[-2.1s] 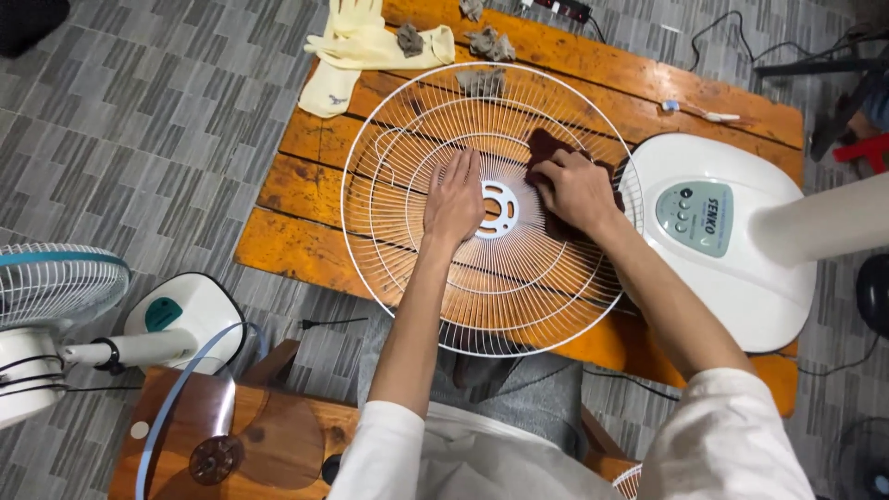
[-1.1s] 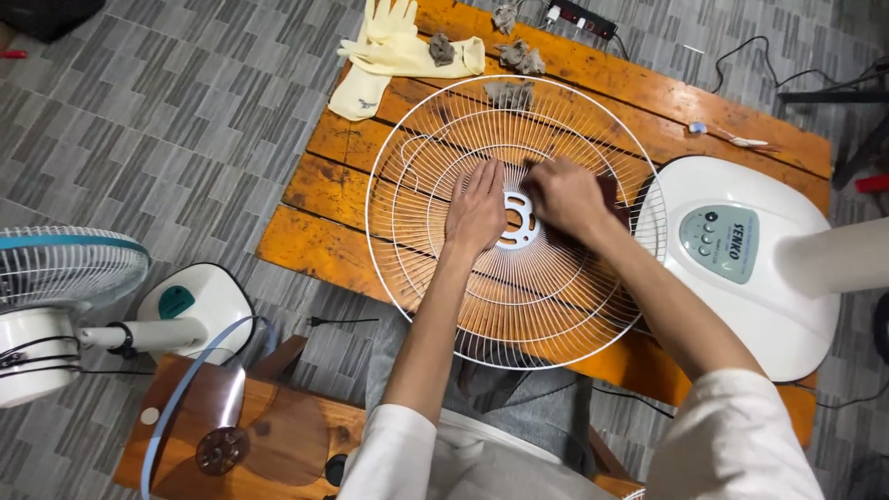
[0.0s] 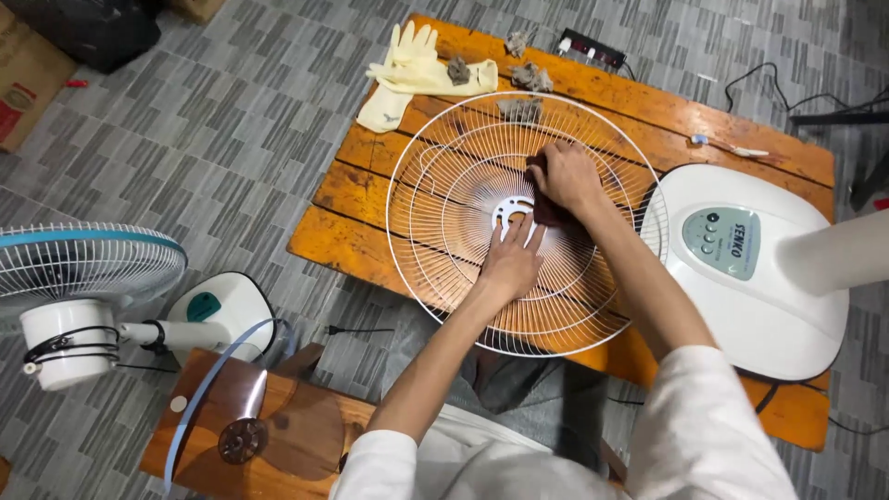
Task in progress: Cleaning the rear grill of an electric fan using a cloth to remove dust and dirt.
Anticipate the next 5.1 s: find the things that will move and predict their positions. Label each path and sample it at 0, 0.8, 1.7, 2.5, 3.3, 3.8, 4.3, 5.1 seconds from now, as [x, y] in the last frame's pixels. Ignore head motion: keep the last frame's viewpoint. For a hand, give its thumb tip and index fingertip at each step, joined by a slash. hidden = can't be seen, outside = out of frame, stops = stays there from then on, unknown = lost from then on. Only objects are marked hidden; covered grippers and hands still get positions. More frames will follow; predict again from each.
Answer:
dark maroon cloth: [553, 194] [544, 200] [539, 202] [533, 206] [518, 193] [518, 187] [535, 214] [531, 220]
left hand: [540, 259]/[540, 227] [545, 259]/[544, 236] [544, 248]/[541, 235] [542, 259]/[536, 249] [542, 257]/[535, 253] [539, 258]/[532, 250] [543, 254]/[533, 244] [403, 206]/[395, 210]
right hand: [538, 168]/[546, 154] [523, 187]/[528, 156] [515, 184]/[516, 175] [510, 215]/[502, 207] [466, 193]/[465, 186] [482, 202]/[474, 187] [514, 200]/[507, 186] [495, 226]/[491, 208]

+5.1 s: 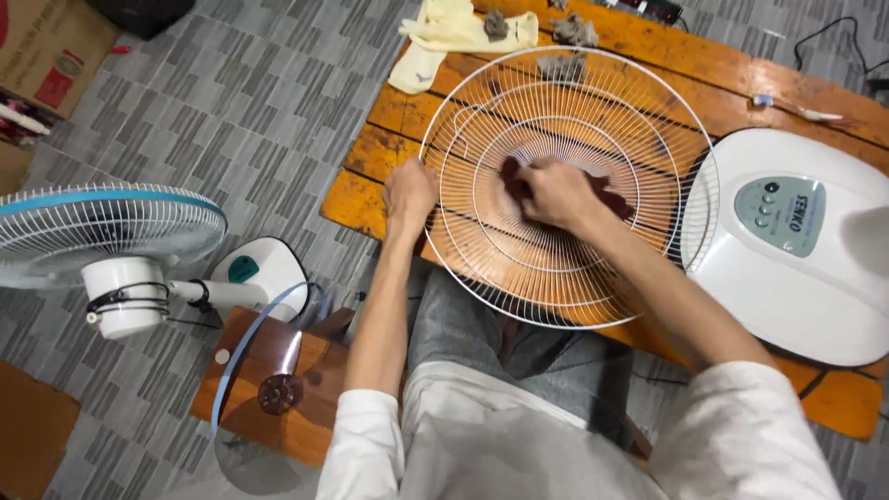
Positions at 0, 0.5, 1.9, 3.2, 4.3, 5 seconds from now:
dark maroon cloth: [569, 192] [562, 197] [575, 205] [610, 215] [602, 186] [640, 187]
left hand: [437, 175]/[429, 179] [432, 174]/[428, 175] [433, 174]/[426, 170] [561, 225]/[550, 187] stops
right hand: [531, 198]/[527, 178] [502, 199]/[500, 180] [532, 207]/[529, 190] [580, 158]/[580, 149] [580, 137]/[581, 127] [647, 141]/[649, 129]

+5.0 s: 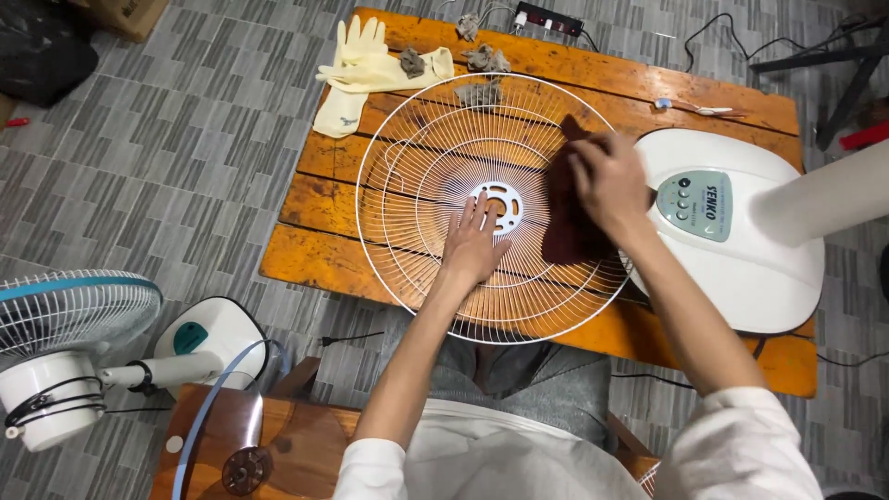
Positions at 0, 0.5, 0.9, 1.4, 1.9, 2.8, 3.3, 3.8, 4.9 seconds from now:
dark maroon cloth: [575, 201] [561, 215] [555, 207] [546, 212] [534, 199] [542, 217] [521, 200] [515, 189] [509, 186]
right hand: [574, 158]/[574, 147] [522, 163]/[521, 154] [505, 143]/[508, 135] [497, 180]/[495, 170] [484, 153]/[492, 149] [501, 187]/[503, 180] [476, 162]/[478, 154] [461, 156]/[464, 146] [457, 158]/[459, 148]

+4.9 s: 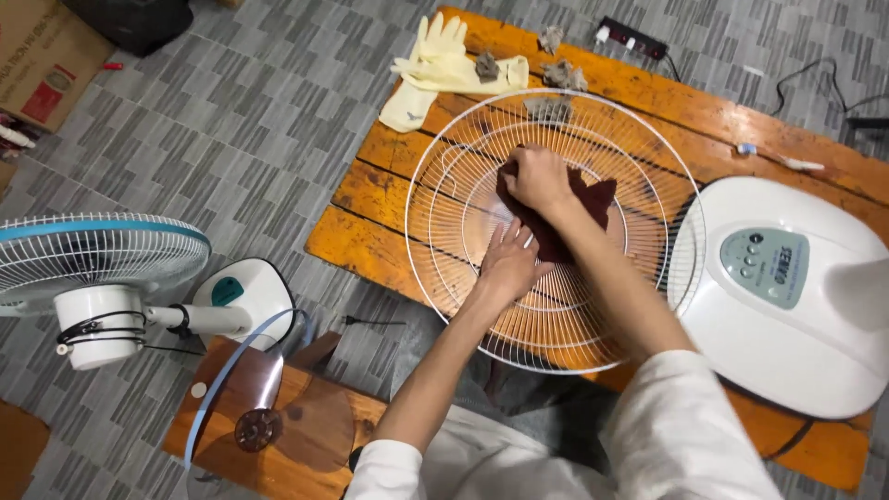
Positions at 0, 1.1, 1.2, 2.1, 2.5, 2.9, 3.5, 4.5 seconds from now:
white wire fan grill: [551, 231] [551, 231] [551, 228] [549, 235] [546, 230] [553, 234] [534, 218] [539, 216]
dark maroon cloth: [560, 211] [560, 223] [561, 221] [556, 223] [552, 223] [583, 233] [446, 185] [469, 184]
left hand: [552, 268]/[535, 239] [551, 266]/[533, 243] [552, 265]/[534, 242] [553, 269]/[533, 246] [545, 268]/[528, 249] [581, 232]/[546, 214] [485, 203]/[482, 180] [490, 212]/[487, 205]
right hand: [511, 175]/[515, 165] [528, 201]/[530, 189] [529, 200]/[531, 188] [513, 200]/[514, 192] [517, 204]/[520, 194] [595, 180]/[595, 164] [534, 239]/[558, 199] [536, 235]/[560, 197]

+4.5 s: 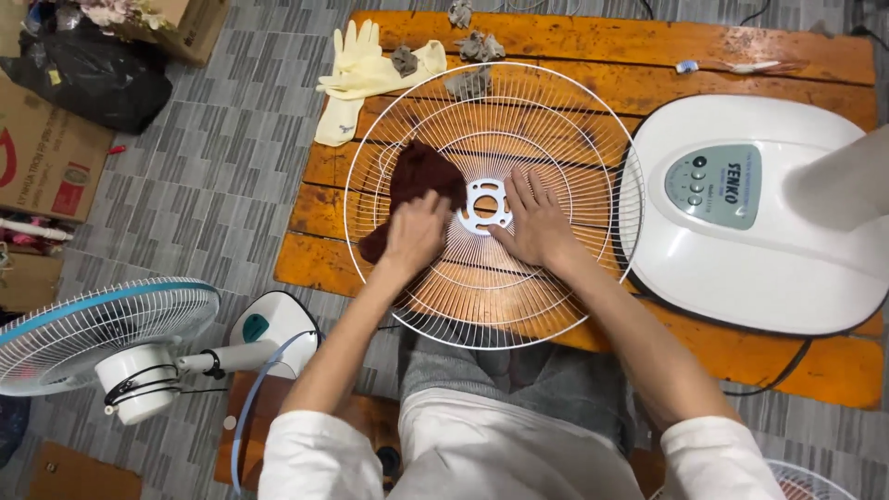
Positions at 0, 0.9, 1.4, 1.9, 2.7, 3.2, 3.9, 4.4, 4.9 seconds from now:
white wire fan grill: [489, 206] [475, 218] [488, 208] [487, 209] [524, 213] [498, 211] stops
dark maroon cloth: [417, 192] [518, 216] [549, 211] [557, 210] [519, 207] [511, 198] [509, 201] stops
left hand: [444, 213]/[442, 207] [481, 177]/[495, 177] [452, 263]/[426, 222] [456, 263]/[426, 222] [394, 200]/[378, 196] [366, 199]/[373, 195] [526, 308]/[509, 262] stops
right hand: [487, 226]/[508, 180] [508, 161]/[505, 117] [531, 179]/[522, 153] [539, 181]/[527, 173] [448, 222]/[447, 207] [438, 207]/[431, 202] [452, 218]/[437, 203] [447, 218]/[434, 204] [445, 225]/[438, 209]

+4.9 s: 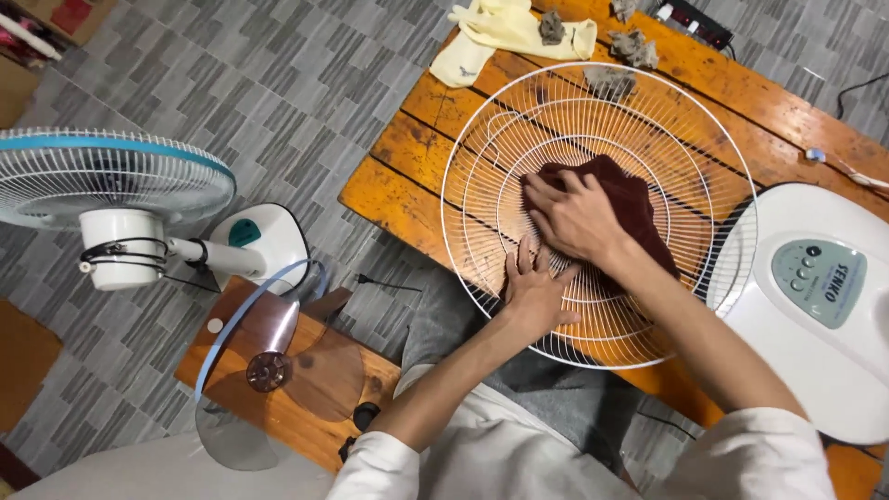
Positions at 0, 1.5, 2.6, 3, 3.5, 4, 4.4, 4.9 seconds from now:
right hand: [533, 208]/[528, 189] [526, 228]/[516, 214] [519, 227]/[509, 207] [520, 205]/[514, 181] [518, 211]/[512, 190] [552, 212]/[546, 193] [548, 221]/[541, 198] [517, 229]/[505, 213]

